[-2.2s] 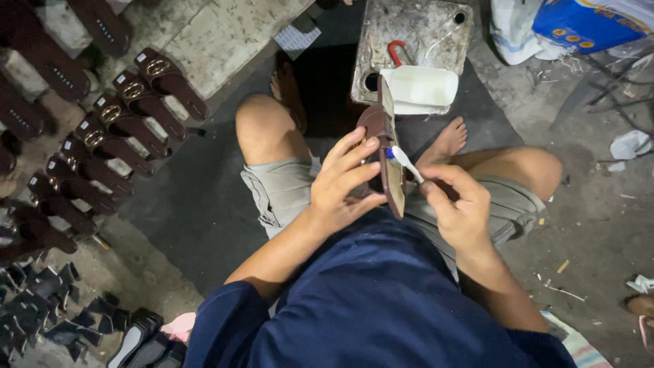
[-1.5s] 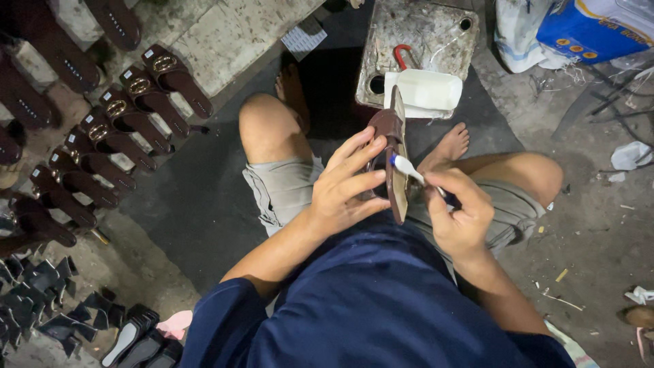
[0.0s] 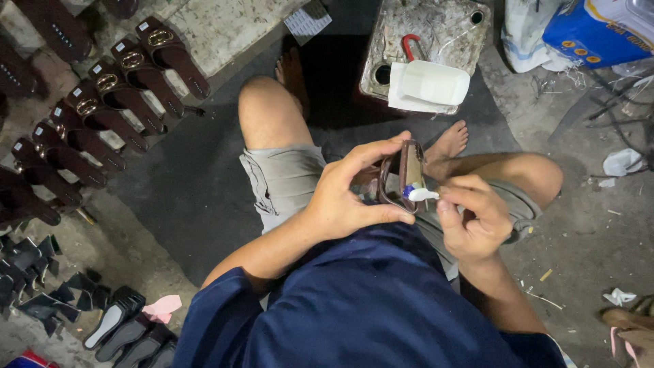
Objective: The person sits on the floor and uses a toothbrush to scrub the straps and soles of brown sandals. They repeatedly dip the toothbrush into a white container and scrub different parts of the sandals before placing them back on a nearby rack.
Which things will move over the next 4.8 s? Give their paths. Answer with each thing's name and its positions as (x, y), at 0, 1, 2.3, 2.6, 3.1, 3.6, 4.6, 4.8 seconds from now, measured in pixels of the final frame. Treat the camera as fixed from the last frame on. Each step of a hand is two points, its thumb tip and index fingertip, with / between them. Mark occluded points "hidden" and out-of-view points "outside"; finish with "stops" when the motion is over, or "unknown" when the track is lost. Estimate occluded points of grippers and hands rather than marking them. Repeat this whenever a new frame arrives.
white and blue toothbrush: (433, 195) (451, 161) (438, 141) (424, 177) (418, 193) (447, 81) (426, 167) (426, 177)
brown sandal with gold buckle: (405, 178) (402, 182) (393, 176) (392, 176) (384, 181) (373, 162) (396, 172) (392, 168)
left hand: (405, 221)/(398, 144) (378, 146)/(407, 113) (371, 128)/(408, 99) (368, 125)/(405, 102) (353, 117)/(394, 110) (354, 142)/(363, 117) (387, 170)/(380, 108) (384, 155)/(363, 96)
right hand: (442, 195)/(447, 190) (462, 165)/(467, 154) (451, 138)/(457, 131) (440, 169)/(446, 162) (439, 199)/(442, 189) (445, 80)/(447, 78) (433, 168)/(438, 163) (433, 177)/(439, 171)

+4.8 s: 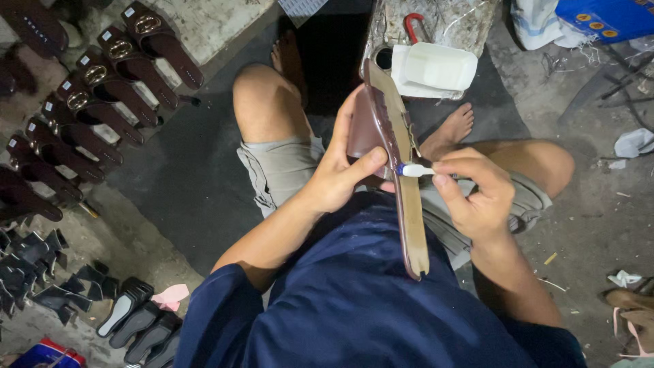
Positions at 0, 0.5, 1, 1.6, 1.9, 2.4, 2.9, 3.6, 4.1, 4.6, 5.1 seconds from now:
white and blue toothbrush: (429, 172) (435, 172) (433, 178) (504, 176) (475, 89) (458, 68) (411, 175) (417, 191) (422, 197) (448, 160) (451, 147)
brown sandal with gold buckle: (393, 164) (385, 149) (382, 147) (424, 133) (394, 107) (355, 125) (384, 143) (382, 137) (384, 132) (407, 148) (418, 162)
left hand: (385, 150)/(362, 88) (382, 151)/(348, 88) (377, 143)/(340, 80) (397, 172)/(389, 104) (393, 146)/(363, 84) (373, 150)/(332, 100) (385, 158)/(374, 156) (382, 148)/(378, 142) (388, 150)/(382, 133) (403, 194)/(399, 136) (405, 217)/(412, 150)
right hand: (437, 172)/(442, 166) (447, 177)/(450, 168) (442, 180)/(447, 175) (466, 158)/(486, 156) (479, 101)/(488, 92) (463, 76)/(463, 74) (423, 177)/(418, 170) (427, 194)/(427, 187) (428, 198)/(432, 190) (452, 168)/(458, 160) (456, 155)/(462, 146)

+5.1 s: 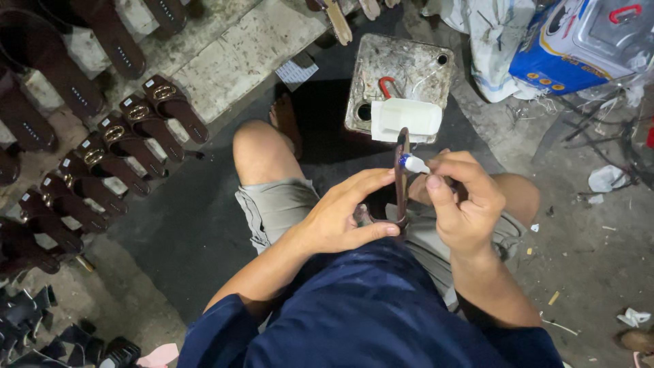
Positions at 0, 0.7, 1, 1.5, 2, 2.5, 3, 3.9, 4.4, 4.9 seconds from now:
white and blue toothbrush: (427, 171) (451, 135) (441, 143) (420, 181) (414, 200) (416, 206) (426, 205) (421, 187) (405, 134) (422, 119)
brown sandal with gold buckle: (401, 184) (391, 186) (390, 186) (387, 180) (391, 179) (393, 177) (398, 178) (393, 181) (368, 179) (355, 170)
left hand: (393, 235)/(394, 174) (368, 210)/(389, 166) (365, 202)/(389, 161) (362, 194)/(387, 151) (363, 193)/(389, 153) (366, 198)/(385, 159) (370, 204)/(389, 168) (363, 194)/(389, 159) (343, 156)/(381, 171) (332, 165)/(355, 164)
right hand: (432, 178)/(436, 169) (458, 145)/(463, 135) (448, 151)/(455, 142) (426, 183)/(432, 175) (425, 198)/(429, 189) (428, 197)/(431, 194) (439, 198)/(439, 193) (432, 179)/(436, 172) (418, 146)/(417, 143) (424, 126)/(425, 121)

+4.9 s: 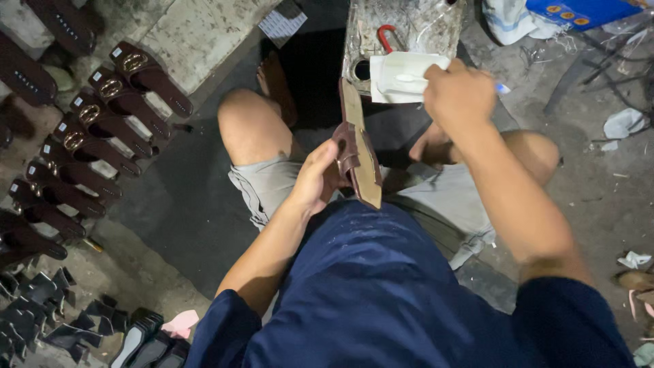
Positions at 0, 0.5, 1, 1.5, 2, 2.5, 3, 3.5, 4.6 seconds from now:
white and blue toothbrush: (429, 79) (407, 164) (416, 175) (410, 188) (418, 184) (409, 193) (410, 193) (420, 167) (552, 66)
brown sandal with gold buckle: (357, 145) (377, 140) (385, 149) (377, 139) (374, 138) (369, 135) (370, 137) (366, 162) (292, 16)
left hand: (330, 142)/(356, 137) (362, 183)/(370, 163) (370, 198)/(377, 175) (361, 179)/(372, 153) (359, 177)/(371, 153) (352, 170)/(363, 145) (350, 172)/(366, 145) (408, 190)/(377, 133) (284, 18)/outside
right hand: (432, 87)/(433, 80) (415, 168)/(415, 158) (426, 172)/(427, 166) (418, 183)/(423, 178) (433, 182)/(433, 174) (418, 188)/(424, 184) (418, 188)/(421, 182) (445, 139)/(422, 114) (521, 68)/(520, 72)

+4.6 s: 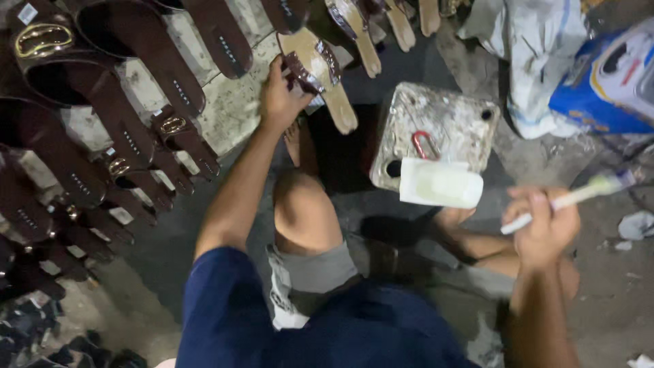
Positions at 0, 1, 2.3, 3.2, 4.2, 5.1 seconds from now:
white and blue toothbrush: (567, 200) (575, 202) (462, 275) (471, 281) (437, 341) (442, 353)
brown sandal with gold buckle: (319, 76) (339, 71) stops
brown sandal with gold buckle: (188, 141) (188, 141) (396, 328) (388, 346) outside outside
left hand: (315, 92)/(283, 52) (252, 113)/(220, 104) (366, 271)/(393, 244) (399, 324)/(369, 293) (411, 350)/outside outside
right hand: (538, 194)/(536, 196) (540, 203)/(542, 205) (450, 288)/(447, 271) (482, 296)/(481, 281) (446, 350)/(450, 350) (449, 358)/(454, 355)

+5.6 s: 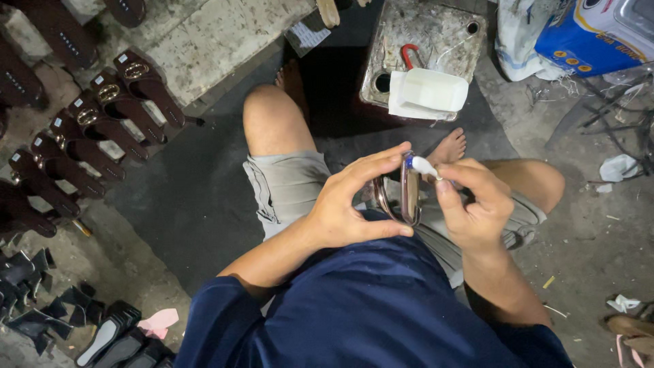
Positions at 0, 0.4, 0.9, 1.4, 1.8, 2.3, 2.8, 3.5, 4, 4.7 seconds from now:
white and blue toothbrush: (434, 173) (430, 189) (434, 186) (440, 201) (446, 200) (402, 179) (440, 88) (422, 174) (428, 183) (440, 181)
brown sandal with gold buckle: (404, 188) (402, 184) (408, 195) (411, 202) (411, 205) (370, 171) (369, 179) (396, 186) (399, 191) (406, 194)
left hand: (405, 236)/(399, 158) (404, 232)/(391, 143) (404, 234)/(397, 140) (399, 234)/(399, 137) (393, 219)/(395, 139) (338, 123)/(381, 112) (345, 142)/(377, 150) (378, 175)/(382, 125) (381, 185)/(384, 132) (394, 215)/(394, 146)
right hand: (439, 179)/(444, 169) (435, 191)/(440, 183) (438, 186)/(446, 180) (448, 196)/(452, 188) (453, 186)/(454, 178) (420, 181)/(414, 172) (438, 89)/(439, 85) (430, 177)/(432, 167) (440, 183)/(442, 175) (451, 178)/(456, 169)

